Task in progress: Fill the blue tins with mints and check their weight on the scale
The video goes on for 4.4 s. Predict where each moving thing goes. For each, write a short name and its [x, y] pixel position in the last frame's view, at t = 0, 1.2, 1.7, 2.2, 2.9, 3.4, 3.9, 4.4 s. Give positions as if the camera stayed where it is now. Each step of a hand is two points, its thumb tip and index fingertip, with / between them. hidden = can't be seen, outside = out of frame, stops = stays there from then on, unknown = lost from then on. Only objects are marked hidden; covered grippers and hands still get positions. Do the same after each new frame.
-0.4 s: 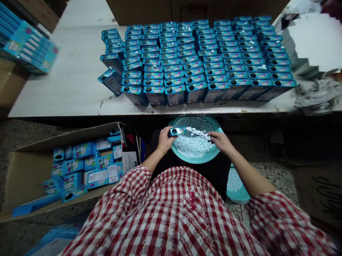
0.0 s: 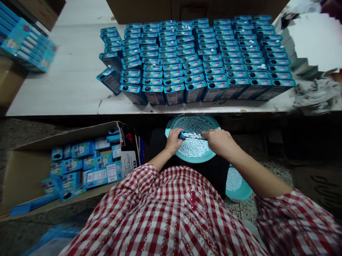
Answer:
metal scoop: [194, 136] [200, 143] [200, 142] [199, 142] [187, 139] [197, 133] [198, 137] [200, 142]
blue mint tin: [186, 135] [128, 118] [111, 87] stops
blue mint tin: [113, 131] [113, 131] [113, 131] [114, 131] [123, 137] [175, 134] [189, 137] [177, 131]
left hand: [183, 138]/[185, 131] [128, 123]/[120, 114] [95, 104]/[85, 96] [121, 135]/[115, 129] [114, 139]/[109, 134] [174, 139]/[171, 130] [188, 141]/[189, 134] [176, 135]/[174, 128]
right hand: [209, 139]/[203, 138] [209, 143]/[205, 142] [207, 143]/[205, 144] [207, 143]/[204, 143] [191, 141]/[189, 139] [206, 140]/[202, 137] [212, 139]/[206, 140] [211, 142]/[206, 142]

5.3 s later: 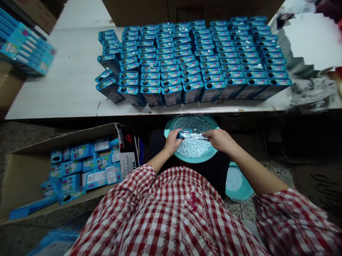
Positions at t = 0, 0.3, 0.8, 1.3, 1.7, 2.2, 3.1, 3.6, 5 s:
metal scoop: [197, 134] [194, 135] [207, 133] [200, 133] [194, 134] [197, 133] [193, 135] [192, 136] [196, 130]
blue mint tin: [185, 134] [187, 135] [182, 131] [168, 130] [180, 133] [182, 133] [172, 130] [185, 136] [175, 132]
left hand: [183, 138]/[184, 131] [184, 139]/[184, 132] [181, 136]/[179, 129] [168, 135]/[165, 129] [180, 137]/[178, 130] [181, 138]/[181, 131] [172, 135]/[169, 128] [182, 140]/[184, 132] [175, 137]/[177, 123]
right hand: [210, 138]/[202, 137] [208, 137]/[203, 137] [219, 138]/[211, 134] unknown

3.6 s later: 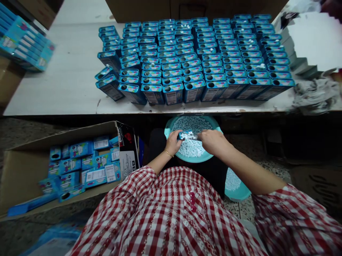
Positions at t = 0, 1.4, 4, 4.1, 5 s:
metal scoop: [192, 136] [196, 130] [202, 140] [203, 140] [196, 134]
blue mint tin: [185, 136] [175, 131] [110, 79] stops
blue mint tin: [114, 141] [114, 141] [117, 140] [112, 138] [158, 147]
left hand: [182, 139]/[184, 132] [175, 136]/[177, 122] [122, 143]/[120, 134] [119, 142]/[117, 135] [156, 148]/[156, 142]
right hand: [204, 139]/[201, 141] [209, 135]/[204, 131] [208, 146]/[208, 143] [211, 148]/[210, 143] [199, 139]/[196, 138]

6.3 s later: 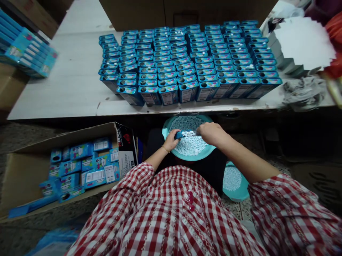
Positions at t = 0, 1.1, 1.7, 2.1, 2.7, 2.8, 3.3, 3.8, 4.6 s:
metal scoop: [190, 132] [188, 139] [187, 132] [195, 131] [184, 141] [185, 140] [186, 132] [193, 134] [191, 140]
blue mint tin: [182, 134] [170, 127] [179, 134] [176, 132] [170, 127] [169, 126] [177, 134] [173, 132] [171, 130]
left hand: [180, 139]/[181, 132] [168, 135]/[165, 127] [176, 139]/[178, 131] [174, 138]/[175, 130] [169, 135]/[166, 128] [169, 134]/[166, 127] [175, 139]/[176, 131] [171, 137]/[171, 130] [169, 136]/[168, 129]
right hand: [204, 133]/[200, 134] [199, 144]/[195, 142] [200, 133]/[197, 135] [210, 133]/[202, 131] [192, 145]/[189, 144] [196, 144]/[192, 143] [198, 134]/[195, 136] [205, 137]/[199, 136] [200, 144]/[196, 142]

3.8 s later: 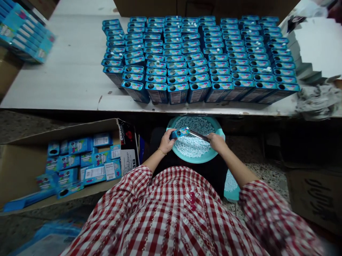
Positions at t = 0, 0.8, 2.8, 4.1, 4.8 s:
metal scoop: [198, 135] [196, 141] [204, 137] [193, 143] [187, 139]
blue mint tin: [180, 133] [178, 131] [114, 83] stops
blue mint tin: [115, 151] [115, 151] [115, 151] [152, 154] [162, 158]
left hand: [176, 138]/[176, 131] [174, 137]/[173, 129] [84, 119]/[79, 115] [149, 150]/[145, 141] [154, 167]/[163, 156]
right hand: [211, 140]/[204, 138] [206, 146]/[201, 144] [211, 143]/[208, 141] [199, 145]/[195, 145] [197, 145]/[194, 143]

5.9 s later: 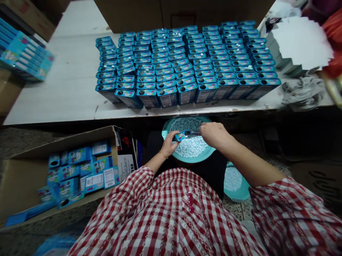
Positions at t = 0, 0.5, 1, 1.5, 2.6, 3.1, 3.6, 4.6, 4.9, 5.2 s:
metal scoop: [193, 132] [193, 125] [188, 132] [186, 145] [189, 133] [196, 133] [186, 140] [196, 130] [185, 145] [186, 145]
blue mint tin: [181, 137] [187, 139] [174, 141] [168, 135] [181, 133] [174, 131] [167, 128] [174, 133] [172, 132] [170, 131]
left hand: [179, 141]/[179, 133] [189, 150]/[190, 140] [175, 144]/[172, 137] [168, 139]/[165, 134] [179, 137]/[179, 129] [173, 137]/[170, 130] [169, 133]/[164, 127] [174, 138]/[172, 131] [172, 138]/[169, 131] [171, 136]/[167, 130]
right hand: [205, 131]/[202, 134] [189, 138]/[189, 138] [197, 133]/[193, 135] [190, 148]/[186, 148] [200, 133]/[195, 134] [207, 137]/[200, 135] [194, 146]/[190, 144] [205, 135]/[199, 134] [191, 147]/[187, 146] [196, 148]/[190, 148]

